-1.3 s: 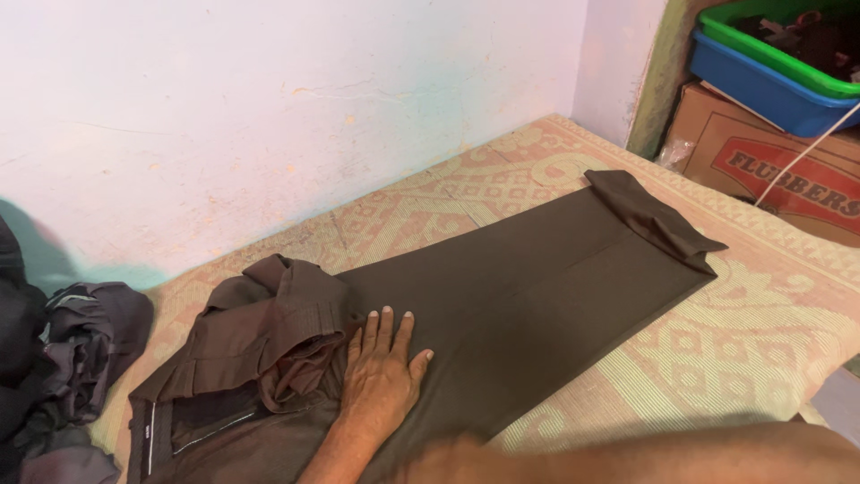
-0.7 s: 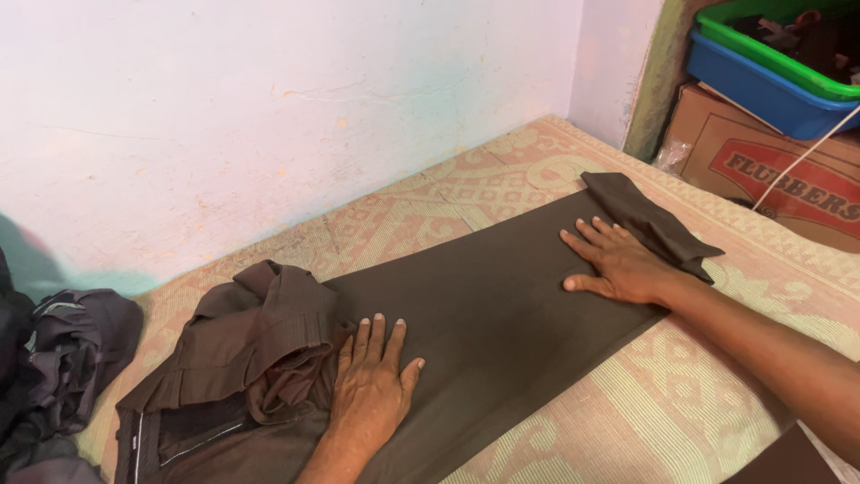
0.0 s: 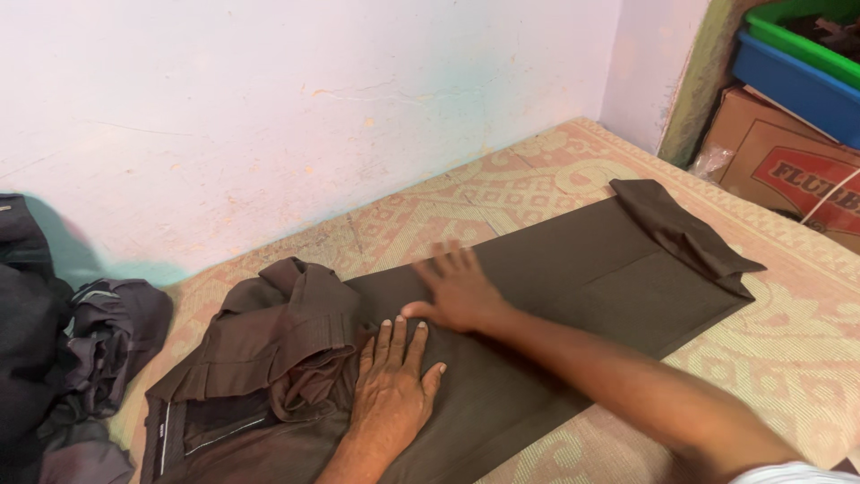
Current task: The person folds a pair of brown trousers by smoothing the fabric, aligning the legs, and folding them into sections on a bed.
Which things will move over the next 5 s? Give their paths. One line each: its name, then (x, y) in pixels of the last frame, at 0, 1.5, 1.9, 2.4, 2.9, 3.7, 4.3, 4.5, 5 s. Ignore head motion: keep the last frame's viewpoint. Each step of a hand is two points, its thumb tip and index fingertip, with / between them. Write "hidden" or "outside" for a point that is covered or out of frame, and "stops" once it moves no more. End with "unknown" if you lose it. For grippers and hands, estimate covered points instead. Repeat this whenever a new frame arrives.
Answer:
brown trousers: (454, 342) (454, 342) (454, 342) (454, 342) (454, 342) (459, 343) (429, 356) stops
left hand: (440, 366)/(416, 329) (441, 370)/(414, 330) (443, 369)/(415, 330) (444, 368)/(415, 328) (441, 366)/(413, 327) (440, 367)/(413, 329) (417, 394)/(421, 312) (400, 382)/(413, 337) (394, 383)/(408, 344)
right hand: (408, 309)/(423, 256) (535, 264)/(524, 221) (484, 317)/(478, 257) (497, 311)/(474, 261) (594, 205)/(620, 190) (659, 219)/(692, 203) (450, 364)/(425, 324) (457, 360)/(450, 299) (520, 275)/(525, 224)

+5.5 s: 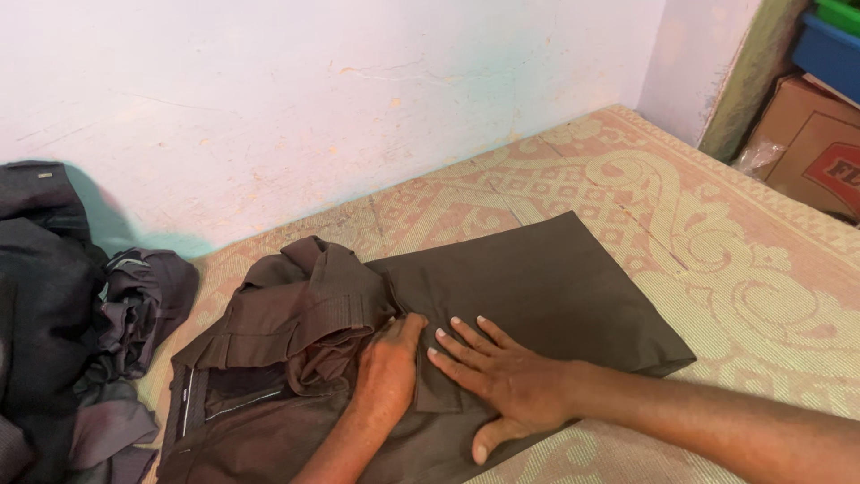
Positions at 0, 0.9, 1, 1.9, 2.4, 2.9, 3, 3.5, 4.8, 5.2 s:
brown trousers: (441, 336) (438, 338) (440, 339) (436, 344) (442, 343) (444, 341) (444, 341) (446, 338) (469, 324) (468, 325)
left hand: (406, 347)/(421, 326) (403, 341)/(421, 320) (401, 337)/(420, 319) (440, 349)/(415, 278) (454, 355)/(454, 317) (452, 358)/(453, 335) stops
right hand: (479, 460)/(438, 348) (510, 330)/(513, 274) (472, 326)/(466, 283) (442, 350)/(456, 291) (549, 279)/(558, 240) (504, 301)/(521, 291) (530, 272)/(539, 272) (559, 260)/(588, 257) (722, 187)/(737, 184) (690, 210)/(715, 202)

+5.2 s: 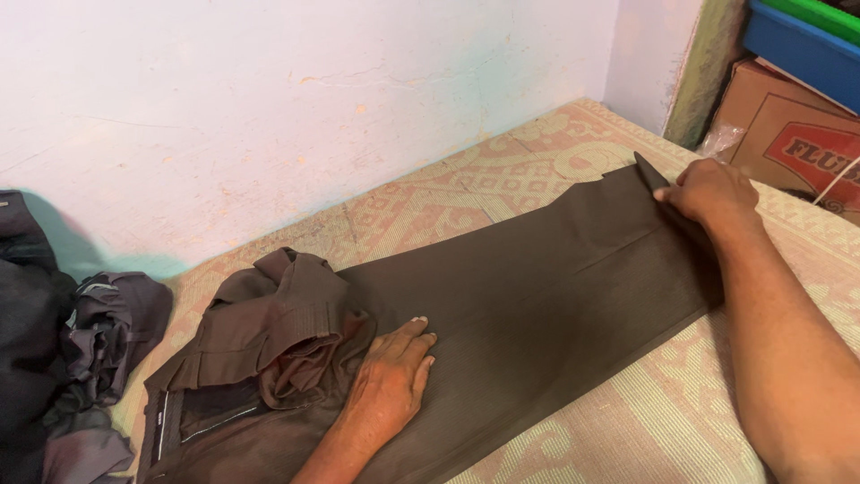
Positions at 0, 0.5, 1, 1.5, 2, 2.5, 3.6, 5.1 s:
brown trousers: (446, 327) (446, 327) (452, 324) (451, 326) (449, 329) (449, 329) (434, 358) (421, 375)
left hand: (428, 357)/(429, 337) (429, 358)/(429, 336) (429, 358)/(428, 337) (429, 360)/(428, 337) (427, 360)/(427, 338) (427, 359)/(427, 336) (219, 343)/(207, 338) (299, 332)/(279, 265)
right hand: (656, 195)/(679, 185) (653, 193)/(673, 191) (715, 162)/(741, 166) (733, 183)/(753, 164) (532, 282)/(533, 227) (574, 230)/(584, 186) (515, 382)/(472, 301) (516, 385)/(472, 297)

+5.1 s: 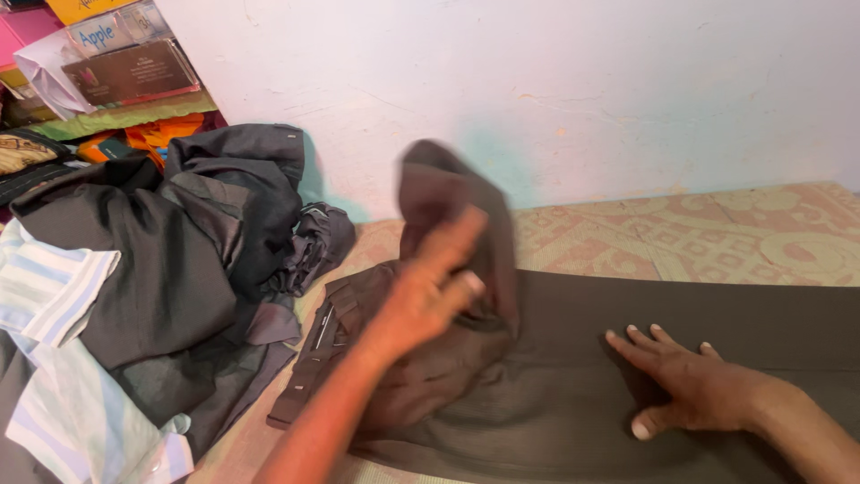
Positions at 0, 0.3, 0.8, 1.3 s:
brown trousers: (558, 370) (566, 382) (573, 378) (576, 381)
left hand: (470, 290)/(477, 233) (485, 351)/(500, 317) (418, 301)/(409, 288) (418, 319)/(414, 286)
right hand: (638, 434)/(616, 333) (643, 345)/(644, 263) (808, 251)/(817, 236) (676, 327)/(703, 292)

